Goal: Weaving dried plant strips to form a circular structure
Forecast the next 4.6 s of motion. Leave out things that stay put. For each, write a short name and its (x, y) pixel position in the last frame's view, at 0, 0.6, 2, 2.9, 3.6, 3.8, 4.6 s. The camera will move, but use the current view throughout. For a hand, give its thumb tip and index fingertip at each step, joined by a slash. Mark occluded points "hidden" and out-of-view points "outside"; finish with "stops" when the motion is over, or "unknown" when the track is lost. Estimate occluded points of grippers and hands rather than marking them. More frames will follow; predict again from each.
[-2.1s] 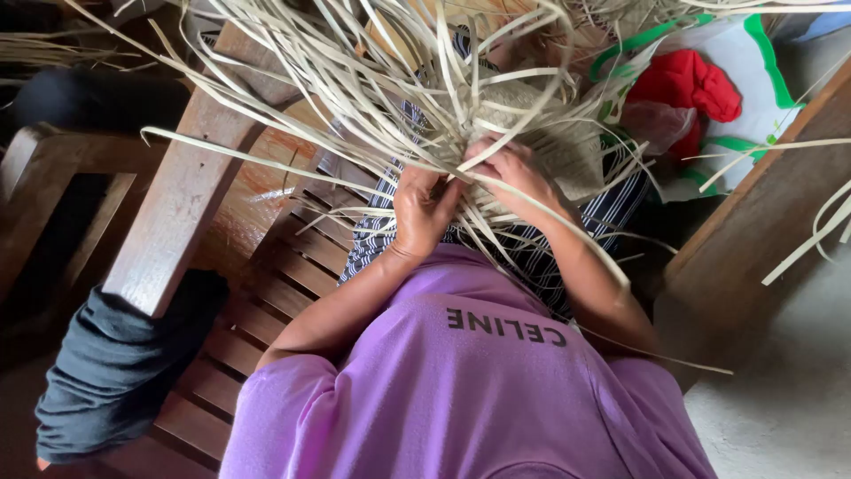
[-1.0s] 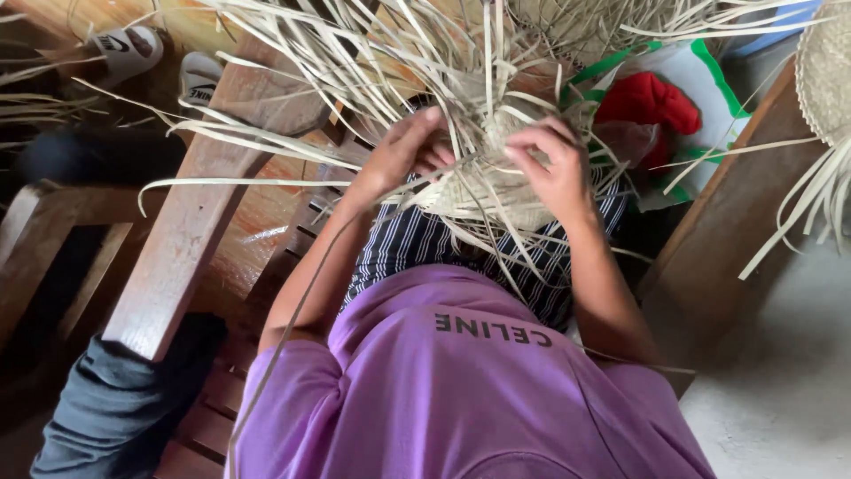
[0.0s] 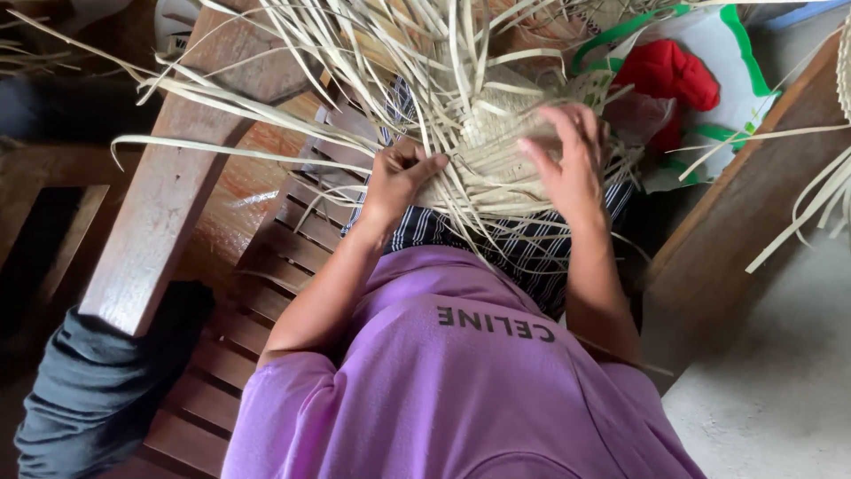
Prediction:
partly woven straw hat with loose strips: (505, 144) (482, 156) (440, 153) (443, 150) (455, 150) stops
left hand: (449, 159)/(432, 178) (426, 183)/(414, 203) (397, 218)/(397, 211) (394, 211)/(396, 208) (387, 193)/(389, 205) (389, 193)/(391, 206) (404, 204)/(404, 201)
right hand: (525, 137)/(539, 112) (516, 175)/(550, 148) (424, 215)/(412, 211) (401, 203)/(397, 194) (571, 113)/(581, 99) (458, 213)/(447, 211) (424, 199)/(417, 196)

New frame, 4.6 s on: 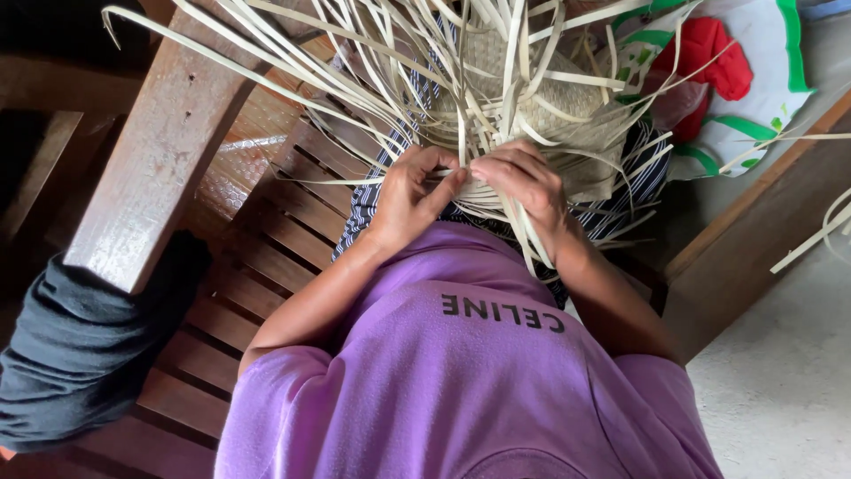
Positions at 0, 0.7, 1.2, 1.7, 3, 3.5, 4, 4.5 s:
partly woven straw hat with loose strips: (529, 122) (541, 122) (550, 123) (551, 122) (559, 120) (564, 127) (547, 124) (558, 126)
left hand: (461, 176)/(458, 173) (469, 180)/(469, 187) (475, 180)/(464, 176) (470, 180)/(477, 173) (485, 171)/(492, 179) (494, 169)/(492, 172) (484, 169)/(485, 164) (497, 160)/(500, 174)
right hand: (481, 173)/(474, 168) (472, 191)/(461, 187) (487, 164)/(470, 159) (485, 172)/(481, 167) (499, 179)/(495, 181) (501, 194)/(498, 199) (489, 162)/(487, 156) (491, 194)/(494, 192)

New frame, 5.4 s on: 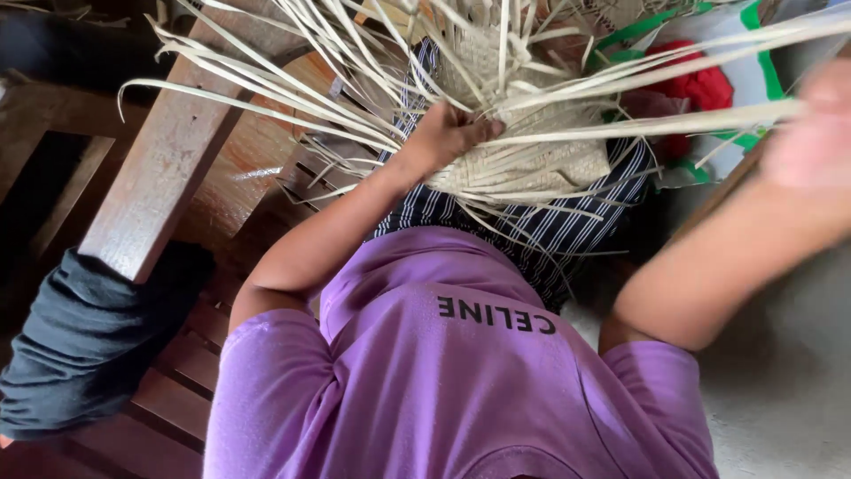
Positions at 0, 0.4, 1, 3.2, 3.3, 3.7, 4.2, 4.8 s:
left hand: (503, 130)/(479, 146) (488, 147)/(472, 141) (483, 158)/(465, 145) (191, 129)/(197, 137) (334, 216)/(355, 218) (459, 133)/(444, 131) (443, 157)/(442, 163) (445, 160)/(440, 154)

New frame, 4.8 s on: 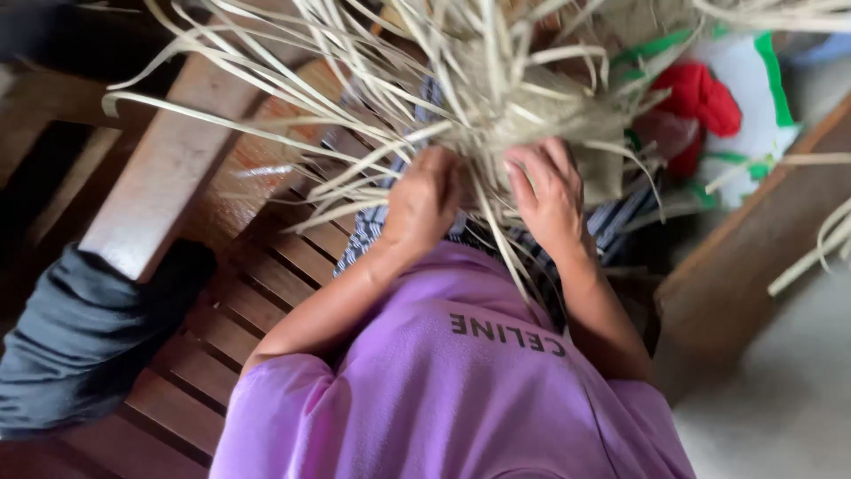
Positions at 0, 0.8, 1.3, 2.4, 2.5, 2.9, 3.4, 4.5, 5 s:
partly woven straw hat with loose strips: (525, 133) (517, 168) (529, 201) (470, 151) (465, 153) (465, 156) (458, 159) (485, 176) (473, 155)
left hand: (462, 175)/(458, 168) (417, 199)/(413, 197) (463, 218)/(459, 223) (423, 192)/(415, 206) (410, 192)/(405, 207) (411, 215)/(409, 204) (410, 216)/(416, 215) (409, 194)/(405, 209) (416, 206)/(405, 204)
right hand: (506, 170)/(503, 156) (477, 180)/(472, 171) (522, 248)/(578, 152) (443, 231)/(438, 211) (427, 229)/(434, 209) (416, 212)/(411, 212) (419, 209)/(409, 214) (546, 131)/(547, 109) (438, 194)/(439, 187)

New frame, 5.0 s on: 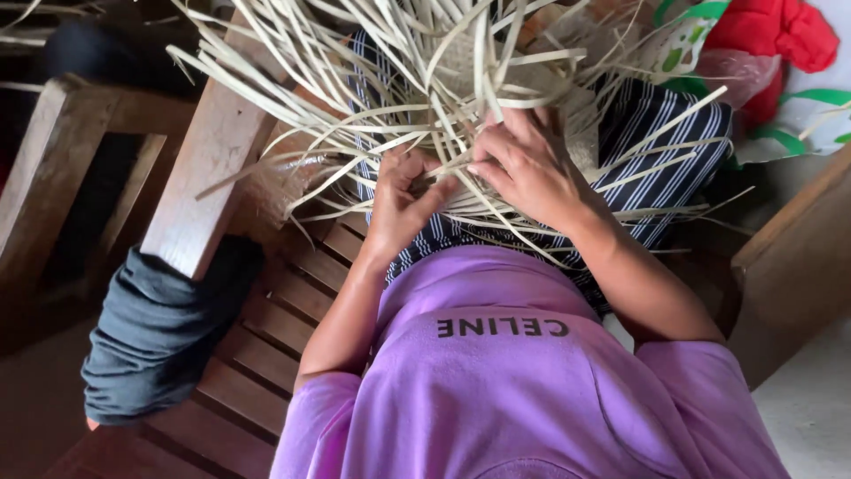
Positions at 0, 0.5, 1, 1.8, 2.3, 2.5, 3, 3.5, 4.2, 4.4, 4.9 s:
partly woven straw hat with loose strips: (512, 120) (504, 124) (504, 125) (502, 135) (510, 134) (512, 132) (511, 131) (512, 128) (512, 134) stops
left hand: (454, 182)/(441, 181) (451, 187)/(441, 191) (452, 188)/(444, 193) (433, 181)/(433, 199) (435, 183)/(441, 199) (430, 177)/(432, 189) (439, 176)/(442, 191) (438, 180)/(437, 183) (449, 190)/(446, 195) (448, 191)/(435, 210) (440, 179)/(432, 206)
right hand: (476, 167)/(477, 159) (451, 177)/(454, 193) (446, 176)/(443, 173) (523, 127)/(520, 133) (441, 174)/(442, 177) (450, 201)/(454, 206) (448, 212)/(449, 216) (452, 199)/(466, 197) (458, 173)/(437, 173) (461, 155)/(433, 136) (441, 166)/(440, 170)

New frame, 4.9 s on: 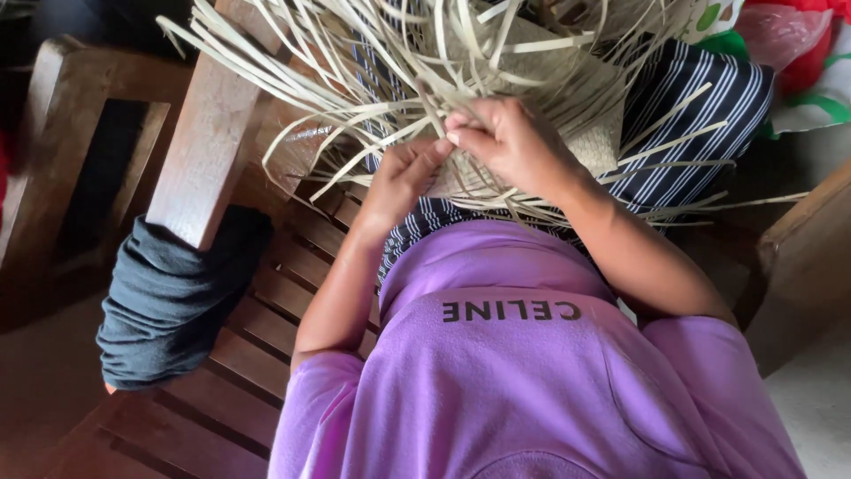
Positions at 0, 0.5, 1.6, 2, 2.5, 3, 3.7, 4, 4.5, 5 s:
left hand: (450, 148)/(441, 177) (439, 134)/(452, 151) (470, 142)/(447, 167) (460, 152)/(462, 172) (469, 163)/(456, 178) (470, 164)/(465, 172) (473, 172)/(467, 186) (477, 173)/(473, 181) (479, 179)/(471, 197) (476, 176)/(469, 195)
right hand: (451, 133)/(450, 138) (453, 123)/(448, 118) (455, 107)/(462, 126) (464, 180)/(470, 187) (497, 169)/(507, 178) (486, 179)/(477, 181) (461, 158)/(450, 151) (467, 158)/(475, 168) (455, 162)/(479, 167) (483, 213)/(488, 201)

